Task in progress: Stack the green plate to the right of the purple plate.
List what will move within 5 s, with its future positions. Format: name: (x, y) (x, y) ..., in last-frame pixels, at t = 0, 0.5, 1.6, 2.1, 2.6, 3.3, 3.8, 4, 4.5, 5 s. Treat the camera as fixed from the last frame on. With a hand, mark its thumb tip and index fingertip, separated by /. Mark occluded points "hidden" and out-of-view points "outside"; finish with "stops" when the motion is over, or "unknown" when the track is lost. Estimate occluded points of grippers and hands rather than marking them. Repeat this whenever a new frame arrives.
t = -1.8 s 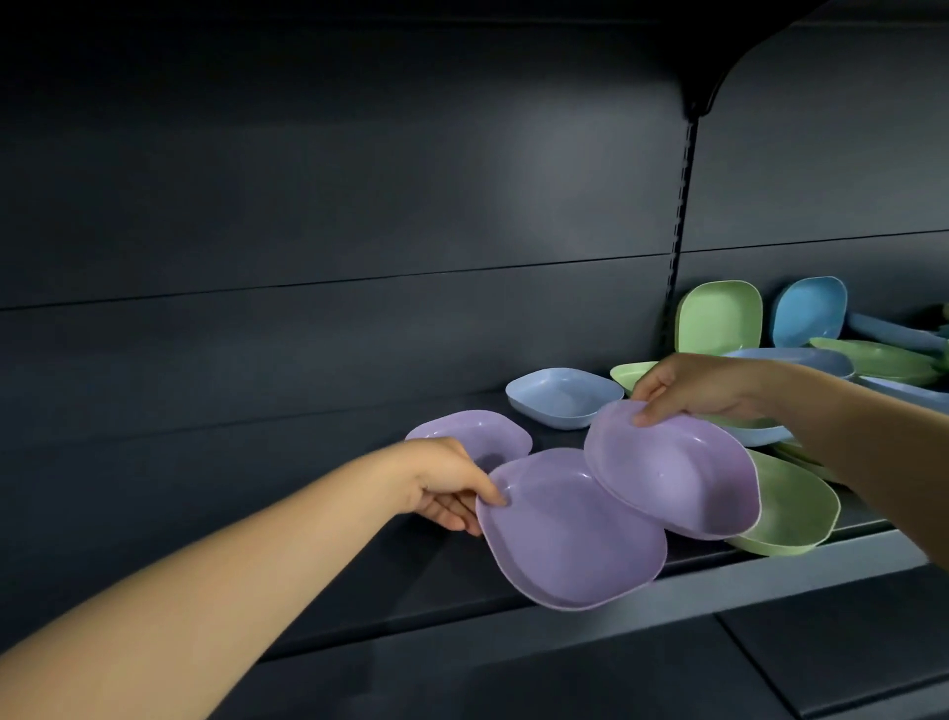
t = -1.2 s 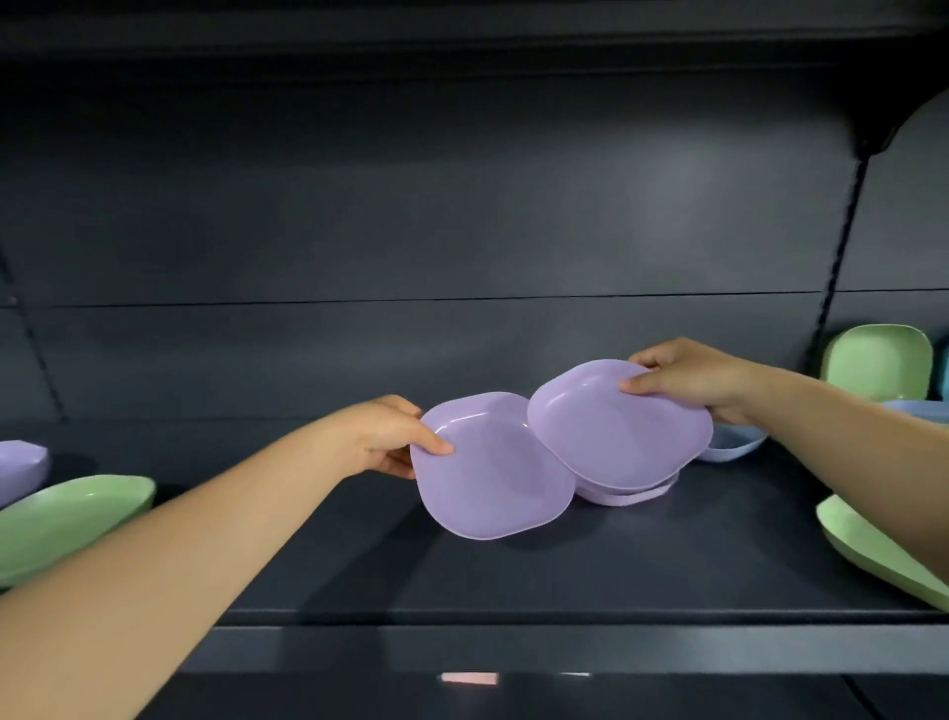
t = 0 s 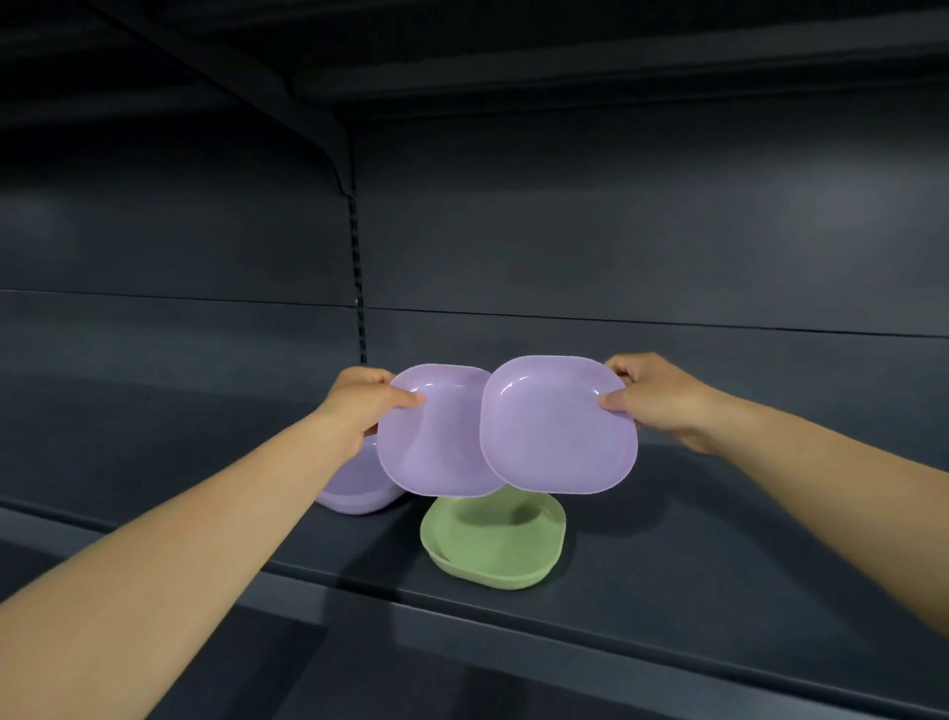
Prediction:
purple square plate: (437, 430) (353, 424) (365, 506) hidden hidden hidden hidden hidden hidden hidden
purple square plate: (558, 425) (426, 424) (365, 464) (366, 470) (366, 470) (366, 470) (366, 470) (366, 470) (366, 470) hidden
purple square plate: outside outside outside outside outside outside (884, 458) (680, 427) (356, 441) (358, 468)
left hand: (422, 403)/(411, 399) (360, 400)/(355, 395) (357, 449)/(375, 429) (448, 411)/(462, 383) (863, 494)/(835, 444) outside (834, 446)/(810, 426) (645, 414)/(637, 396) (356, 427)/(356, 416) (359, 470)/(365, 444)
right hand: (607, 404)/(595, 399) (464, 418)/(464, 407) (372, 475)/(413, 449) (510, 463)/(541, 409) outside outside (916, 458)/(903, 448) (711, 414)/(710, 408) (407, 443)/(416, 436) (402, 479)/(419, 452)

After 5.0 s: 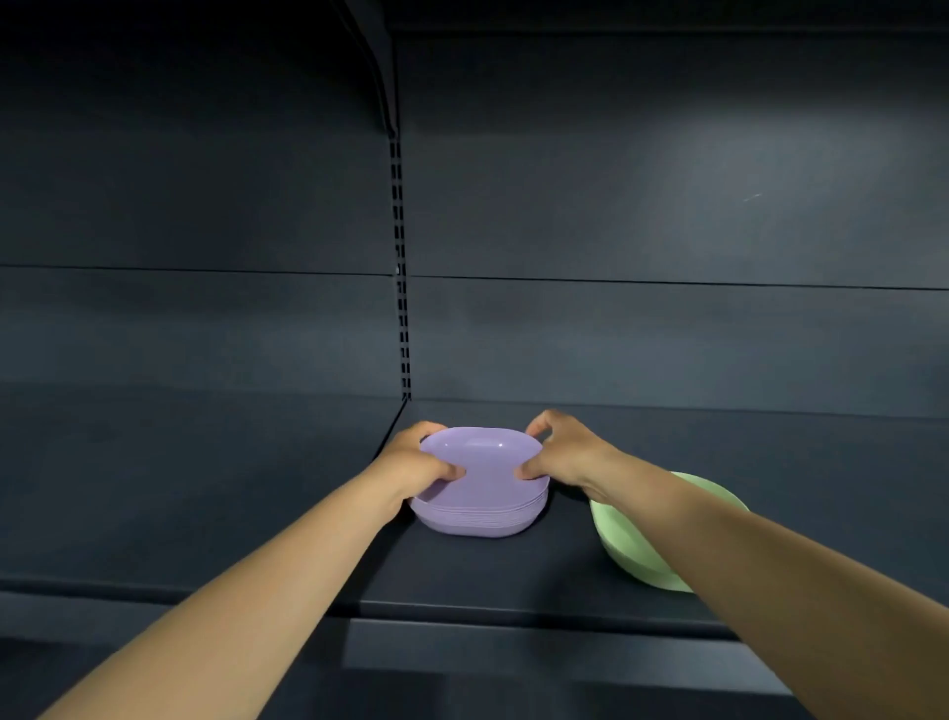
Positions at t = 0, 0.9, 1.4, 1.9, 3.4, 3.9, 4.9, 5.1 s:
left hand: (462, 470)/(456, 438) outside/(908, 400) outside outside outside outside outside outside/(921, 407)
right hand: (515, 474)/(523, 441) outside outside outside outside outside outside outside

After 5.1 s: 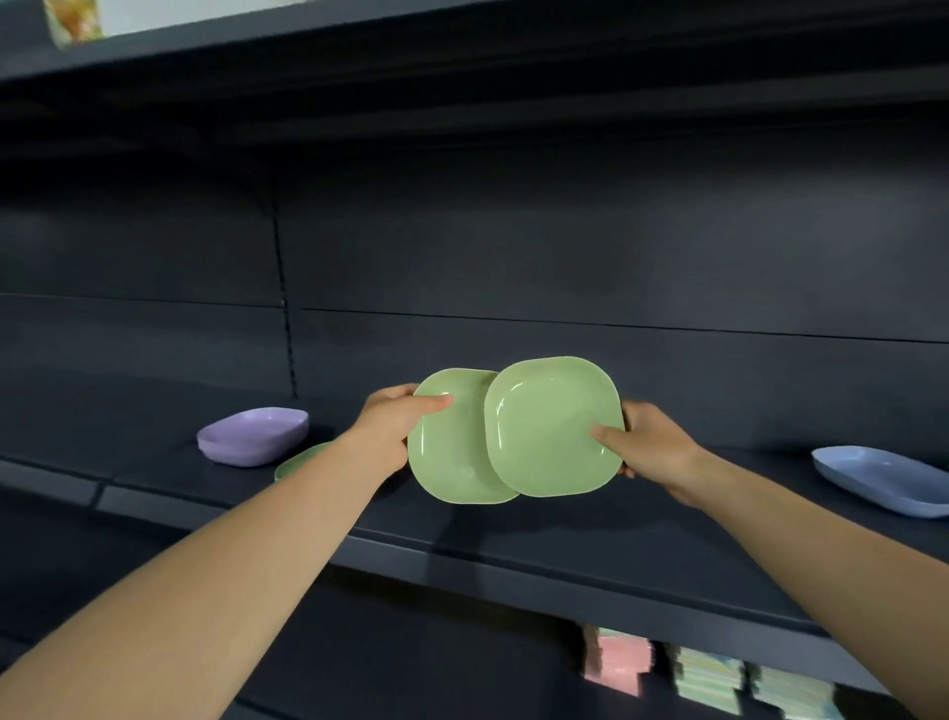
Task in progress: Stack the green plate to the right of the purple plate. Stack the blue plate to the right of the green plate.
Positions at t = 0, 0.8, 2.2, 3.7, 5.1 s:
green square plate: (457, 438) (341, 384) (322, 494) hidden hidden
green square plate: (553, 426) (441, 389) (372, 475) hidden hidden
left hand: (456, 401)/(447, 394) (352, 362)/(351, 359) (345, 457)/(361, 431) outside/(928, 515) (894, 509)/(814, 431)
right hand: (597, 430)/(591, 437) (461, 391)/(452, 394) (354, 470)/(382, 464) outside outside

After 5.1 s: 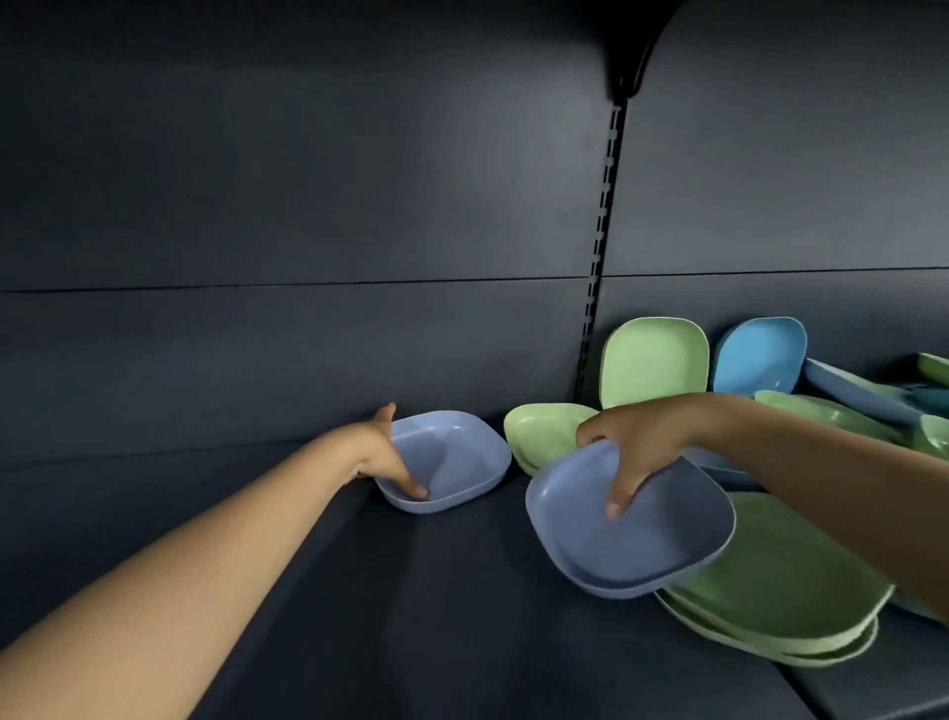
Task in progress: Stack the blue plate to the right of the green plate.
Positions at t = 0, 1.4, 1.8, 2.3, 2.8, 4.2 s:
light blue square plate: (442, 460) (183, 479) outside outside outside hidden
light blue square plate: (630, 518) (409, 536) outside outside outside outside
left hand: (428, 494)/(385, 401) (127, 519)/(118, 517) outside outside outside outside
right hand: (608, 517)/(595, 472) (405, 450)/(418, 439) outside outside outside outside/(68, 499)

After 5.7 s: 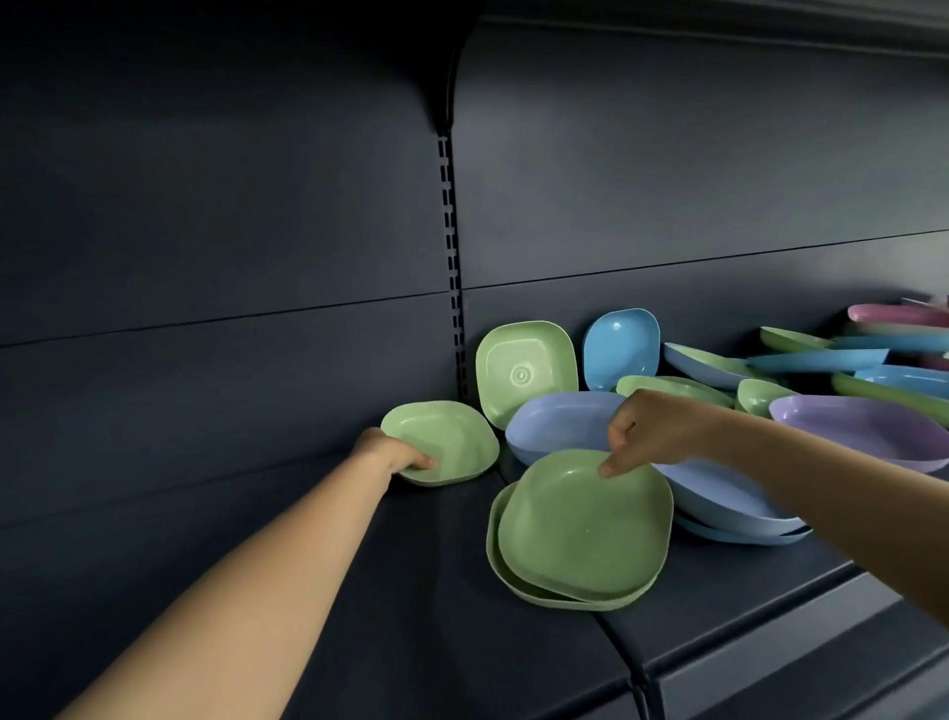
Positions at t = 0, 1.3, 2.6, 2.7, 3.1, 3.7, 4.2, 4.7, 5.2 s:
green square plate: (440, 441) outside outside outside hidden hidden hidden hidden hidden
green square plate: (586, 524) outside hidden hidden hidden hidden hidden hidden hidden
left hand: (438, 462)/(392, 447) outside outside outside unknown
right hand: (596, 470)/(625, 462) outside outside outside outside unknown

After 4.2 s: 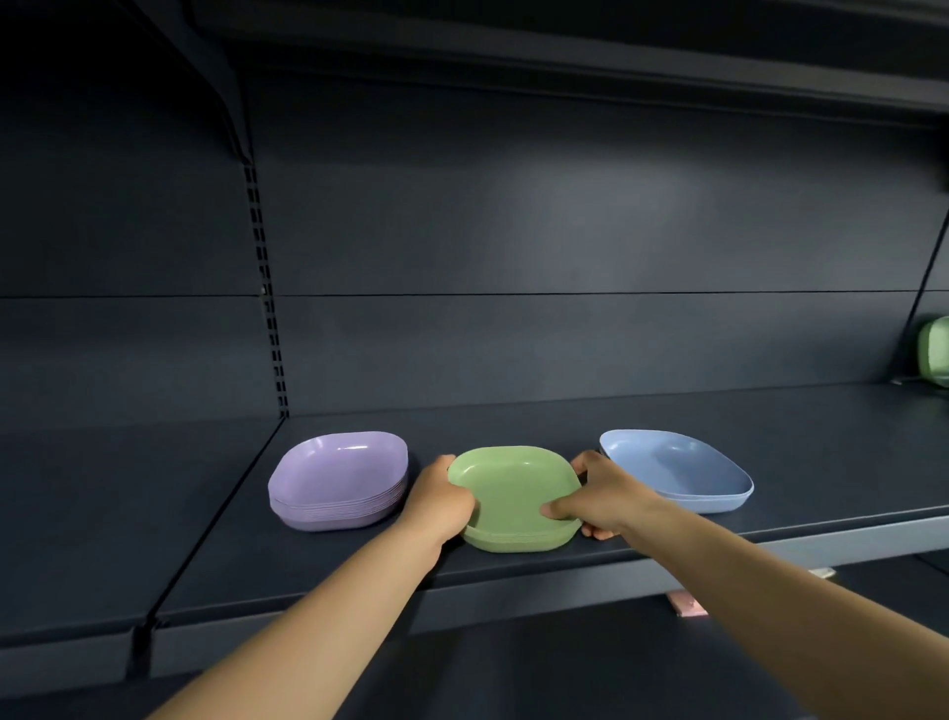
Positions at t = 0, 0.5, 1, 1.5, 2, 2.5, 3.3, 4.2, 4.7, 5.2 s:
green square plate: outside outside outside outside outside outside outside (887, 401) (788, 443) (700, 419)
green square plate: (934, 350) (934, 350) (934, 350) (934, 350) (934, 350) (934, 350) (937, 351) (900, 341) (806, 405) (751, 405)
left hand: (463, 503)/(476, 470) (520, 443)/(506, 415) (885, 414)/(838, 375) outside outside outside outside (889, 407)/(862, 400) (786, 453)/(761, 443) (690, 425)/(673, 420)
right hand: (539, 508)/(561, 484) (607, 436)/(620, 408) outside outside outside outside (945, 335)/(938, 324) (937, 334)/(932, 329) (853, 406)/(841, 400) (793, 409)/(784, 405)

